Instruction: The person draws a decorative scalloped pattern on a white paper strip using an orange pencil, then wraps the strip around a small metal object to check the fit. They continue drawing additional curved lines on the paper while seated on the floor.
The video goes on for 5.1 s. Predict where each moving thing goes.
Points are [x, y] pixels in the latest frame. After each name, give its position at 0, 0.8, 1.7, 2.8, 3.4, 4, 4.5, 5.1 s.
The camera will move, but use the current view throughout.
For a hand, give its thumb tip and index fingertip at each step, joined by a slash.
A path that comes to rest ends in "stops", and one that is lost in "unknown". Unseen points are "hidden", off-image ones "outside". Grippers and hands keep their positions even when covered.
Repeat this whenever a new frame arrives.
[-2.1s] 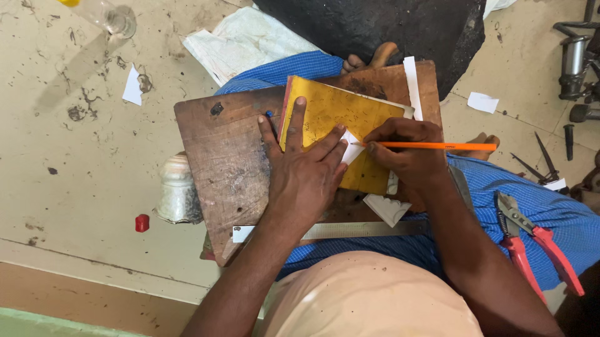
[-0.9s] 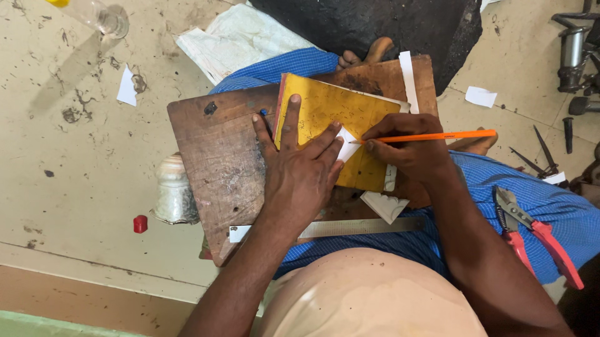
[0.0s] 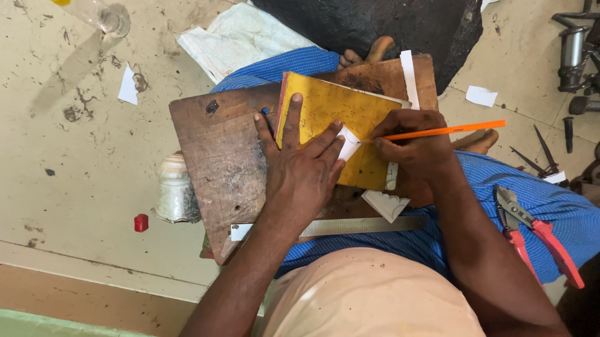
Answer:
orange pencil: [434, 132] [541, 151] [421, 176] [413, 180] [405, 180] [412, 168] [411, 167] [421, 158]
white paper strip with scalloped drawing: [347, 146] [350, 141] [336, 155] [337, 142] stops
left hand: [343, 164]/[339, 142] [343, 161]/[343, 139] [325, 147]/[345, 132] [327, 158]/[332, 138] stops
right hand: [379, 145]/[377, 139] [479, 171]/[465, 171] [378, 160]/[375, 155] [363, 171]/[363, 164] [356, 169]/[360, 163] [368, 157]/[369, 150] [364, 158]/[367, 152] [378, 144]/[382, 138]

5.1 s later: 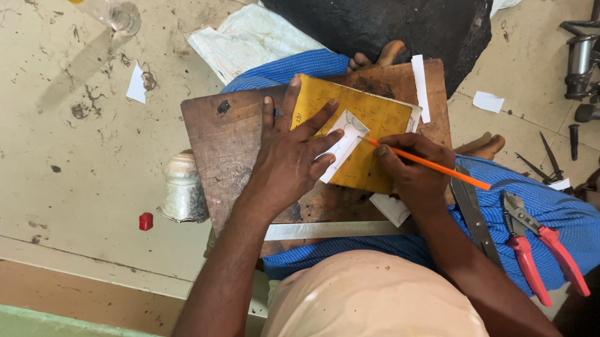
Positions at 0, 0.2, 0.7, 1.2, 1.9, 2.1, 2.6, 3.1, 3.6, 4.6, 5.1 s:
orange pencil: [425, 162] [426, 162] [429, 161] [431, 160] [435, 158] [431, 156] [437, 152] [436, 144] [432, 132] [434, 127] [443, 127]
right hand: [382, 147]/[386, 141] [383, 146]/[386, 141] [386, 143]/[390, 139] [388, 144]/[391, 140] [388, 141]/[393, 136] [383, 141]/[388, 133] [391, 137]/[392, 134] [388, 137]/[389, 128] [375, 124]/[377, 119] [380, 123]/[381, 117] [387, 124]/[388, 119]

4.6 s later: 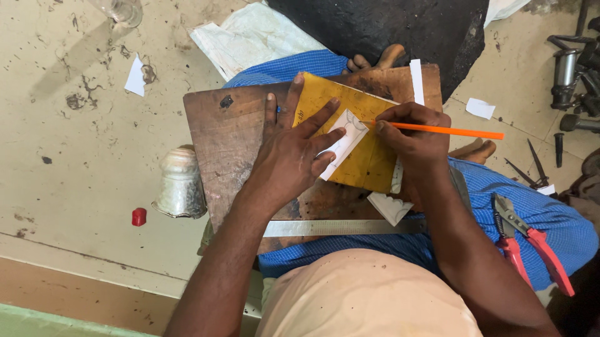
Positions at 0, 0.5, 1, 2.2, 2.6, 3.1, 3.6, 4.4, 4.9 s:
orange pencil: [432, 129] [440, 129] [536, 205] [434, 207] [440, 196] [450, 195] [472, 182] [475, 185] [458, 171]
white paper strip with scalloped drawing: [343, 143] [343, 144] [340, 147] [342, 158] [358, 171] [392, 196] [381, 162] [373, 170] [356, 149]
left hand: [333, 161]/[340, 138] [333, 161]/[340, 140] [314, 158]/[295, 120] [317, 177]/[319, 164] [321, 188]/[330, 174] [377, 185]/[373, 180] [323, 167]/[318, 155] [312, 170]/[305, 158] [149, 164]/[121, 149]
right hand: [380, 125]/[381, 119] [387, 126]/[387, 122] [468, 169]/[463, 161] [408, 187]/[398, 166] [409, 176]/[405, 156] [405, 198]/[396, 153] [427, 169]/[437, 141] [432, 169]/[439, 146] [412, 158]/[423, 138]

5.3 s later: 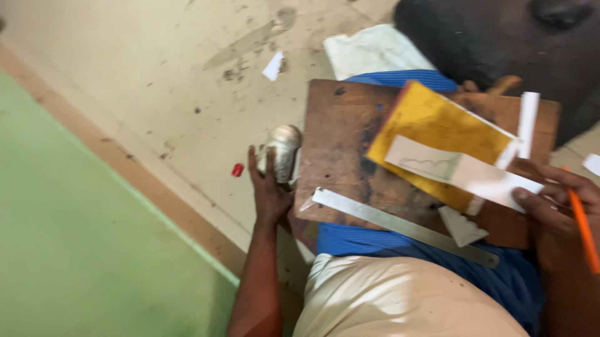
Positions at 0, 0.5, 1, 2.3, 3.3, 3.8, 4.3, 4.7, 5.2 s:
orange pencil: [583, 225] [583, 226] [509, 195] outside [540, 181] [589, 208] [536, 192] [529, 194] [515, 185]
white paper strip with scalloped drawing: [458, 169] [458, 178] [461, 173] [553, 173] [482, 136] [524, 144] [487, 156] [479, 149] [476, 145]
silver domed metal vessel: [280, 154] [247, 149] [367, 137] [469, 171] [477, 163] [478, 149] [511, 145] stops
left hand: [299, 187]/[268, 148] [242, 164]/[228, 152] [327, 153]/[337, 121] [421, 151]/[448, 154] [451, 146]/[443, 110] [433, 179]/[453, 121] [458, 173]/[462, 114] [461, 170]/[460, 120] [462, 171]/[459, 110]
right hand: [518, 189]/[538, 171] [519, 201]/[534, 180] [469, 186]/[489, 149] [592, 185]/outside [511, 144]/[533, 133] [549, 163]/[576, 153] [504, 159]/[529, 154] [495, 161]/[523, 153] [477, 172]/[489, 154]

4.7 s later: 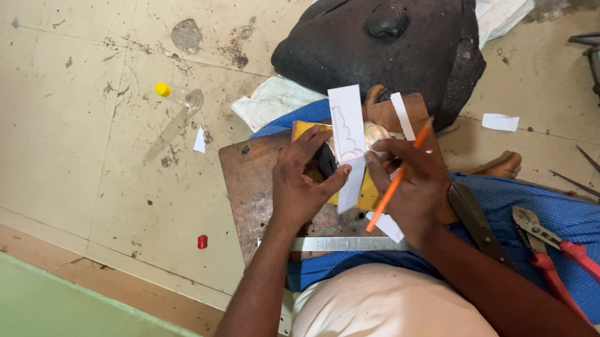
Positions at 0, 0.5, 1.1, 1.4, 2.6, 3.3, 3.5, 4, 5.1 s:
orange pencil: [399, 175] [383, 173] [376, 173] [378, 165] [364, 156] [404, 144] [388, 127] [359, 107] [440, 151]
white paper strip with scalloped drawing: [351, 152] [344, 150] [339, 149] [342, 154] [347, 168] [359, 177] [358, 171] [345, 162] [372, 184]
silver domed metal vessel: [361, 145] [355, 146] [351, 145] [349, 148] [352, 161] [365, 160] [354, 150] [342, 140] [380, 150]
left hand: [349, 172]/[329, 134] [348, 174]/[323, 127] [343, 171]/[316, 125] [340, 176]/[309, 123] [344, 196]/[330, 151] [353, 193]/[331, 155] [360, 188]/[325, 161] [350, 177]/[318, 160] [374, 206]/[332, 161]
right hand: [366, 157]/[378, 145] [354, 172]/[350, 156] [347, 176]/[344, 158] [349, 178]/[344, 150] [359, 170]/[344, 148] [378, 173]/[391, 138] [373, 156]/[380, 120] [343, 139]/[346, 95] [394, 194]/[419, 107]

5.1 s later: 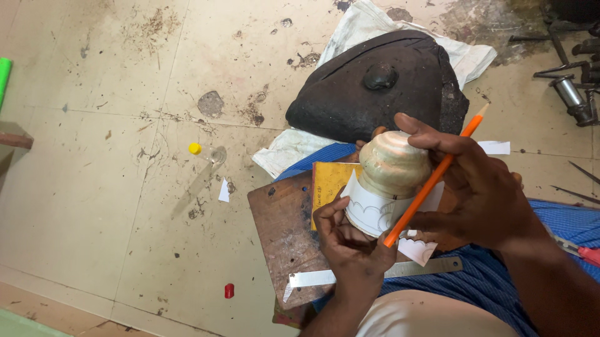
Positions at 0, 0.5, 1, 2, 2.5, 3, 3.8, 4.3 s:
orange pencil: [436, 176] [453, 182] [457, 181] [417, 164] [435, 174] [443, 179] [452, 183] [458, 183]
white paper strip with scalloped drawing: [384, 213] [391, 217] [393, 217] [382, 195] [393, 211] [398, 214] [403, 219] [406, 220]
silver domed metal vessel: [386, 183] [396, 185] [399, 184] [380, 172] [391, 179] [397, 182] [404, 186] [411, 187]
left hand: [388, 233]/[345, 200] [395, 239]/[349, 200] [398, 238]/[351, 197] [363, 213]/[347, 198] [372, 223]/[351, 203] [378, 222]/[348, 195] [383, 226]/[359, 196] [380, 220]/[358, 188]
right hand: [405, 219]/[412, 143] [420, 229]/[431, 147] [418, 230]/[435, 147] [398, 202]/[398, 131] [413, 213]/[413, 132] [419, 216]/[425, 133] [423, 223]/[430, 137] [434, 228]/[440, 141]

